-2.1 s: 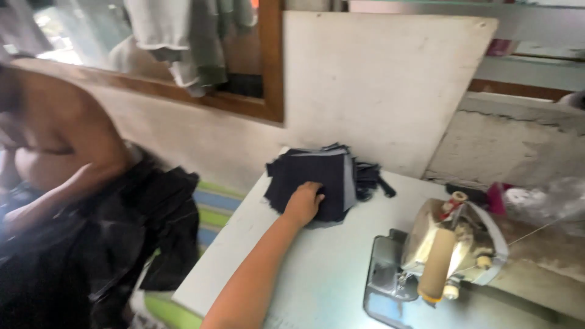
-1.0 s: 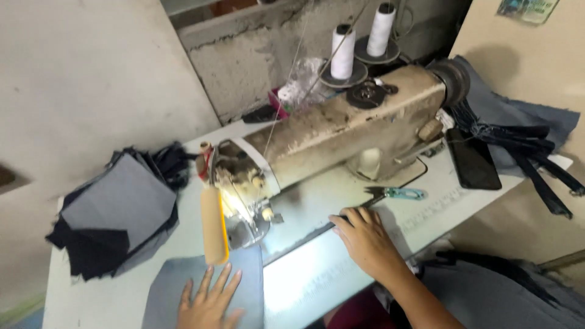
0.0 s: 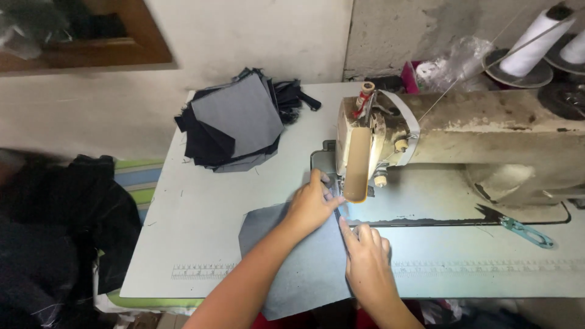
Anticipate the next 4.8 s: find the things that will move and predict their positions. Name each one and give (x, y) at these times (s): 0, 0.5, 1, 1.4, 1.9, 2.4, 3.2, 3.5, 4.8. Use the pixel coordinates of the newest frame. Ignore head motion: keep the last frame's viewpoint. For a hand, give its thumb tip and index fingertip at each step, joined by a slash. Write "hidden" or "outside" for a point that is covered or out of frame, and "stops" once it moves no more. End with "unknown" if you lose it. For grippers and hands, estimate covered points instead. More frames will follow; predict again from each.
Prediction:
dark denim pocket piece with grey reverse: (294, 260) (294, 260) (294, 242) (291, 234) (290, 225) (290, 206) (287, 173) (283, 162) (288, 154)
dark denim pocket piece with grey reverse: (234, 119) (234, 119) (234, 119) (234, 119) (234, 119) (234, 119) (234, 119) (234, 119) (297, 231)
left hand: (343, 198)/(326, 182) (323, 202)/(328, 201) (340, 224)/(342, 198) (340, 217)/(341, 193) (334, 233)/(346, 218) (329, 238)/(342, 221) (321, 200)/(336, 204) (318, 186)/(334, 190) (242, 216)/(282, 210)
right hand: (357, 252)/(342, 219) (354, 251)/(342, 222) (351, 267)/(346, 237) (350, 258)/(346, 230) (352, 261)/(348, 233) (350, 253)/(346, 227) (350, 231)/(343, 208) (353, 221)/(343, 196) unknown

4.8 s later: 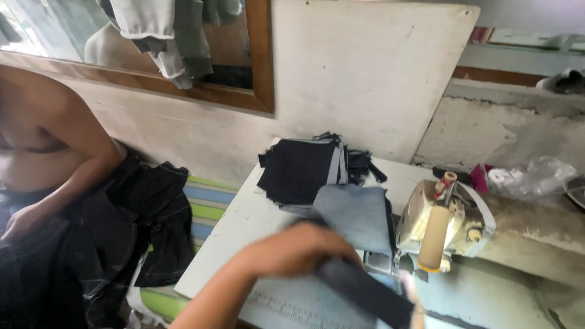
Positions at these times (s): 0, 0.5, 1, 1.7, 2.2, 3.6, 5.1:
dark denim pocket piece with grey reverse: (355, 215) (355, 215) (355, 215) (355, 215) (355, 215) (355, 215) (345, 308)
dark denim pocket piece with grey reverse: (358, 285) (337, 320) (333, 318) (336, 302) (336, 296) (346, 251) (342, 250)
left hand: (318, 253)/(356, 259) (373, 280)/(384, 271) (383, 268)/(376, 250) (392, 296)/(396, 268) (387, 294)/(396, 280) (374, 271)/(388, 275) outside

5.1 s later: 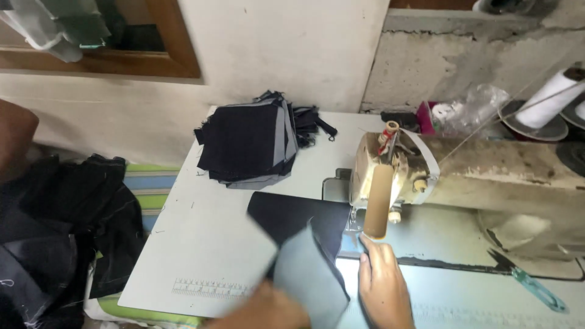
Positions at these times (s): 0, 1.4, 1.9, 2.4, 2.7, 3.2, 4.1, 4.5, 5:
dark denim pocket piece with grey reverse: (306, 279) outside outside outside outside outside outside (334, 294) (300, 247)
dark denim pocket piece with grey reverse: (297, 219) (296, 253) (304, 253) (300, 248) (298, 247) (290, 227) (297, 185) (311, 178) (311, 178)
left hand: outside/(293, 322) (347, 259)/(353, 236) (355, 261)/(357, 229) (354, 256)/(356, 225) (352, 260)/(356, 231) (340, 266)/(353, 247) (341, 213)/(344, 201) (312, 284)/(297, 259) (323, 290)/(329, 283)
right hand: (363, 256)/(360, 235) (353, 310)/(336, 283) outside/(350, 292) (377, 317)/(349, 287) (377, 320)/(350, 289) (381, 327)/(350, 285) (354, 250)/(352, 231) (363, 245)/(354, 222) (347, 293)/(361, 258)

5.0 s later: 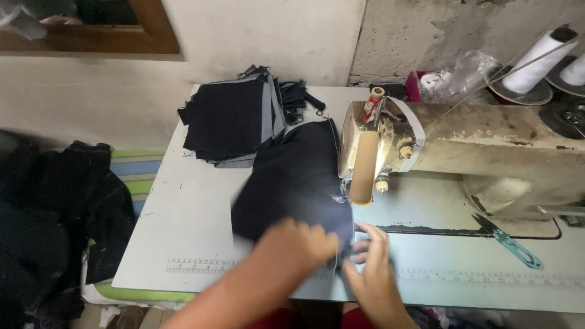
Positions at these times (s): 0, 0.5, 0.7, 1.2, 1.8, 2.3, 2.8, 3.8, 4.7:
dark denim pocket piece with grey reverse: (291, 219) (297, 254) (297, 247) (297, 233) (294, 221) (288, 194) (286, 180) (281, 206) (254, 214)
dark denim pocket piece with grey reverse: (302, 155) (302, 155) (302, 155) (302, 155) (302, 155) (302, 155) (302, 155) (302, 155) (240, 281)
turquoise thread snips: (508, 242) (508, 242) (508, 242) (508, 242) (508, 242) (508, 242) (508, 242) (497, 226) (351, 226)
left hand: (315, 259)/(320, 252) (347, 239)/(345, 205) (342, 231)/(345, 201) (341, 216)/(346, 194) (335, 256)/(345, 231) (333, 230)/(338, 205) (331, 202)/(334, 182) (311, 190)/(294, 165) (296, 278)/(286, 266)
right hand: (339, 261)/(352, 228) (355, 294)/(345, 277) (347, 303)/(341, 280) (344, 294)/(340, 271) (341, 310)/(345, 273) (377, 272)/(346, 245) (372, 241)/(344, 215) (510, 253)/(509, 250) (363, 233)/(361, 229)

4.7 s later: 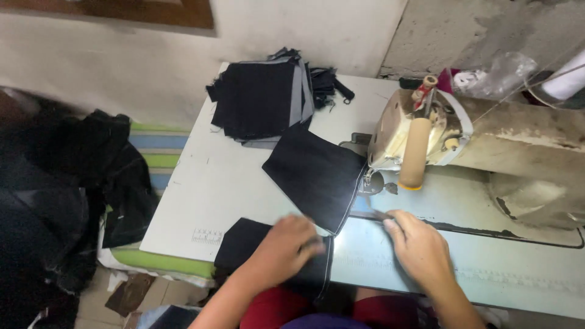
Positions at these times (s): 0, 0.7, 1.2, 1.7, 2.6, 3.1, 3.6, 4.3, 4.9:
dark denim pocket piece with grey reverse: (317, 178) (317, 178) (308, 183) (299, 186) (388, 229) (384, 221) (382, 221) (383, 226) (381, 232)
dark denim pocket piece with grey reverse: (272, 256) (283, 267) (298, 165) (239, 132) stops
turquoise thread snips: (379, 216) (338, 246) (460, 221) (475, 230) stops
left hand: (324, 259)/(315, 247) (335, 261)/(324, 246) (266, 115)/(270, 101) (305, 205)/(315, 200) (340, 226)/(349, 220) (339, 233)/(342, 222) (337, 232)/(341, 219) (372, 240)/(375, 211) (335, 237)/(337, 209)
right hand: (390, 223)/(387, 220) (342, 250)/(351, 254) (449, 222)/(460, 226) (363, 244)/(370, 214) (407, 243)/(400, 234) (405, 240)/(403, 225) (399, 237)/(402, 220) (372, 243)/(375, 217) (403, 251)/(408, 221)

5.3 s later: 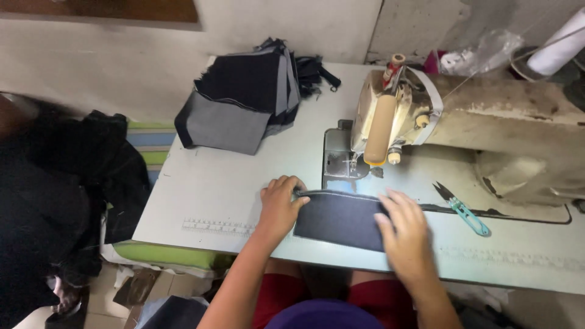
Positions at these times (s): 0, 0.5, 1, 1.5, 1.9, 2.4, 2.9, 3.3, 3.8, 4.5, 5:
dark denim pocket piece with grey reverse: (340, 220) (345, 242) (359, 209) (355, 192) (349, 178) (346, 154) (345, 140) (336, 130) (340, 124) stops
dark denim pocket piece with grey reverse: (222, 124) (222, 124) (222, 124) (222, 124) (222, 124) (222, 124) (222, 124) (222, 124) (269, 165) (347, 210) (343, 216)
left hand: (310, 201)/(306, 196) (316, 213)/(318, 190) (351, 211)/(355, 184) (352, 198)/(356, 173) (350, 201)/(356, 183) (339, 197)/(354, 184) (339, 185)/(348, 176) (339, 176)/(350, 162) (274, 205)/(282, 203) (292, 255)/(314, 232) (305, 212)/(299, 197)
right hand: (378, 216)/(381, 195) (383, 229)/(400, 210) (346, 250)/(349, 237) (350, 241)/(351, 230) (371, 252)/(351, 227) (374, 229)/(352, 201) (376, 200)/(352, 177) (365, 192)/(352, 168) (331, 225)/(329, 201) (359, 273)/(345, 249) (385, 223)/(393, 207)

